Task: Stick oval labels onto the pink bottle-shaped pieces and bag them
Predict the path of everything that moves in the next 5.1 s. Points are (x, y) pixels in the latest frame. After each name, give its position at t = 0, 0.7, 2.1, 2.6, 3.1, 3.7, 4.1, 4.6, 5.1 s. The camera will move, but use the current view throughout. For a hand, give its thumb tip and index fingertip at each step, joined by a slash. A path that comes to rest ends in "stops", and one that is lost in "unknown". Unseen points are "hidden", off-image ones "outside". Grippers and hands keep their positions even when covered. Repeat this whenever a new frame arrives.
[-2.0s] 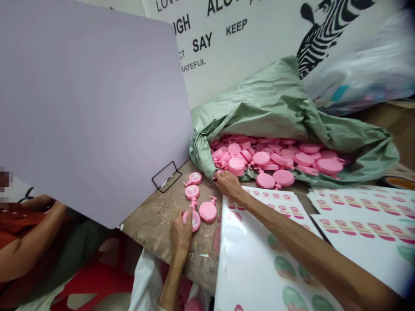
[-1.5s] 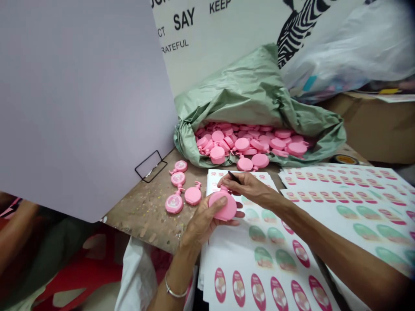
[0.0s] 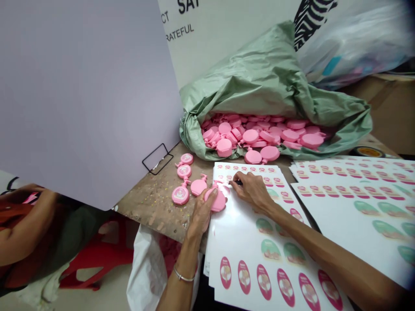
black tweezers: (236, 182) hidden (258, 204) (256, 197) (285, 157) (311, 153) (310, 225) (309, 239) (326, 248)
pink bottle-shaped piece: (215, 200) (221, 209) (235, 209) (233, 206) (187, 193) (181, 196) stops
pink bottle-shaped piece: (270, 153) (270, 153) (270, 153) (270, 153) (270, 153) (287, 148) (284, 245) (257, 269) (243, 242)
white sheet of oval labels: (266, 232) (266, 232) (266, 232) (266, 232) (266, 232) (262, 224) (275, 222) (275, 222) (270, 220)
left hand: (218, 190)/(219, 188) (227, 201)/(227, 198) (219, 191)/(241, 196) (237, 202)/(234, 194) (193, 185)/(189, 186) (263, 298)/(272, 261) (246, 209)/(261, 222) (260, 261)/(268, 264) (256, 243)/(247, 230)
right hand: (232, 183)/(234, 184) (225, 172)/(236, 179) (247, 206)/(243, 200) (252, 197)/(255, 185) (271, 162)/(280, 156) (295, 151)/(297, 157) (303, 246)/(293, 238) (298, 247)/(284, 224) (309, 240)/(314, 245)

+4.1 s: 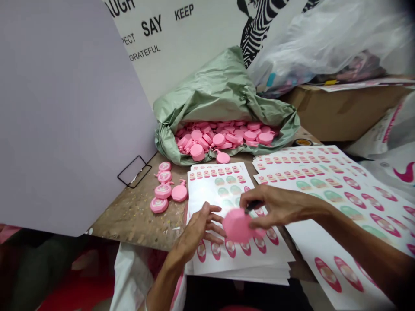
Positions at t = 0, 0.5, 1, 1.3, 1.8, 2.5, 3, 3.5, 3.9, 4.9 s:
black tweezers: (254, 205) (259, 217) (276, 223) (326, 213) (318, 227) (281, 198) (226, 214) (224, 208) (224, 210) (226, 198)
pink bottle-shaped piece: (238, 225) (223, 253) (214, 234) (210, 236) (217, 228) (215, 230) (193, 210) (197, 200) (201, 199) (210, 205)
white sheet of oval labels: (230, 210) (230, 210) (233, 209) (263, 197) (329, 207) (318, 198) (302, 188) stops
left hand: (209, 203)/(225, 213) (224, 244)/(232, 247) (223, 231)/(219, 223) (218, 225)/(213, 216) (228, 217)/(223, 215) (220, 218)/(220, 217) (197, 200)/(197, 199) (199, 191)/(199, 191) (202, 191)/(203, 191) (192, 188)/(213, 190)
right hand: (250, 223)/(245, 219) (252, 226)/(243, 210) (264, 219)/(270, 223) (306, 208)/(311, 218) (319, 255)/(313, 211) (281, 209)/(278, 192) (224, 211)/(224, 214) (220, 207)/(222, 209) (220, 209)/(222, 211) (217, 199)/(215, 196)

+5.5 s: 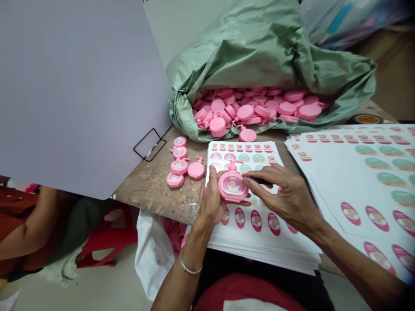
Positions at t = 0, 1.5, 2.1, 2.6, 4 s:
black tweezers: (258, 181) (236, 158) (227, 187) (226, 188) (251, 178)
pink bottle-shaped piece: (233, 186) (183, 172) stops
pink bottle-shaped piece: (248, 136) (229, 151) (212, 174) (213, 173) (228, 186)
right hand: (245, 182)/(242, 177) (232, 165)/(234, 160) (224, 187)/(226, 189) (219, 190)/(223, 190) (237, 180)/(235, 179)

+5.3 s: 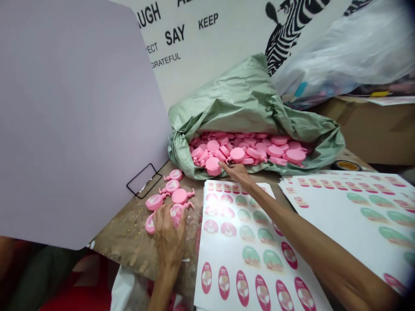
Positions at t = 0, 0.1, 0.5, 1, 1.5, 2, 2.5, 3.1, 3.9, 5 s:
black tweezers: hidden hidden (232, 167) (256, 201) (245, 224) (246, 228) (251, 230) (252, 226) (249, 225) (246, 222)
pink bottle-shaped piece: (176, 213) (181, 213) (170, 236) stops
pink bottle-shaped piece: (212, 164) (212, 164) (205, 165) (209, 173) (207, 217) (215, 215) (210, 214) (225, 227) stops
left hand: (184, 210)/(180, 206) (188, 209)/(186, 204) (208, 165)/(205, 172) (208, 167)/(205, 167) (204, 207)/(208, 200) (221, 208)/(219, 207) (213, 204)/(214, 203) (207, 205)/(230, 211) (206, 206)/(227, 209) (223, 217)/(223, 214)
right hand: (222, 163)/(229, 173) (217, 164)/(223, 171) (224, 166)/(227, 173) (250, 200)/(250, 205) (241, 224)/(243, 225) (241, 227)/(243, 230) (237, 228)/(244, 227) (237, 225)/(233, 218) (235, 225)/(231, 218) (233, 220)/(237, 209)

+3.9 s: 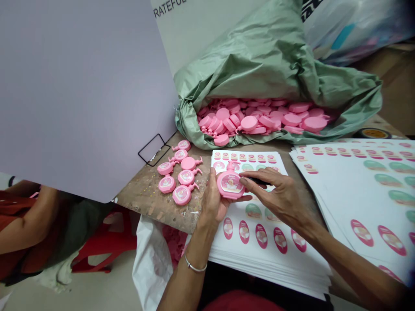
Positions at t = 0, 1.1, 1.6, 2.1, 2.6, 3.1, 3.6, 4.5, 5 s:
black tweezers: (256, 181) (252, 180) (251, 150) (250, 155) (248, 160) (267, 192) (268, 193) (241, 178) (255, 187)
pink bottle-shaped piece: (230, 185) (230, 185) (193, 177) (200, 178) (211, 182) (237, 204) (238, 203) (173, 164) (173, 164)
pink bottle-shaped piece: (221, 140) (221, 140) (221, 140) (222, 140) (233, 165) (240, 165) (240, 165) (221, 178) (204, 181)
left hand: (214, 167)/(234, 170) (231, 173)/(231, 173) (195, 166)/(194, 167) (196, 167)/(200, 165) (196, 168)/(211, 169) (222, 181)/(240, 186) (252, 198)/(246, 192) (220, 166)/(227, 164) (210, 175)/(206, 169)
right hand: (242, 180)/(239, 176) (241, 178)/(245, 169) (238, 154)/(241, 149) (224, 136)/(233, 143) (237, 164)/(247, 170) (267, 193)/(266, 193) (267, 195)/(265, 193) (230, 177)/(233, 186) (246, 186)/(250, 190)

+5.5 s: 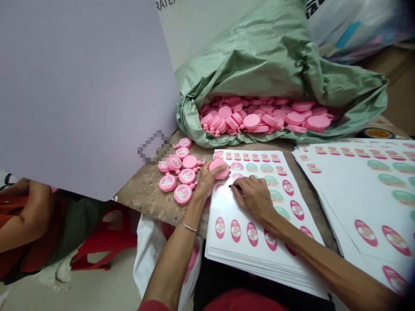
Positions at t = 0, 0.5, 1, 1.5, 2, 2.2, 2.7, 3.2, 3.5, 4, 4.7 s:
black tweezers: (236, 187) (238, 188) (234, 188) (236, 190) (267, 177) (266, 183) (266, 184) (265, 184) (272, 170) (263, 139) (269, 153)
pink bottle-shaped piece: (219, 168) (220, 169) (220, 169) (220, 169) (236, 180) (240, 186) (242, 187) (241, 188) (238, 188) (190, 182) (188, 173)
left hand: (228, 165)/(224, 163) (227, 165)/(223, 162) (228, 165)/(224, 163) (229, 165)/(225, 163) (222, 163)/(240, 168) (227, 168)/(243, 172) (227, 169)/(243, 174) (227, 168)/(244, 175) (252, 188)/(246, 180) (195, 172)/(193, 172) (235, 167)/(235, 165)
right hand: (235, 186)/(236, 188) (235, 186)/(237, 189) (230, 188)/(235, 189) (227, 189)/(233, 189) (254, 176)/(249, 172) (253, 183)/(249, 179) (254, 185)/(250, 181) (252, 184)/(249, 180) (268, 177)/(264, 165) (250, 142)/(254, 138) (263, 141)/(271, 154)

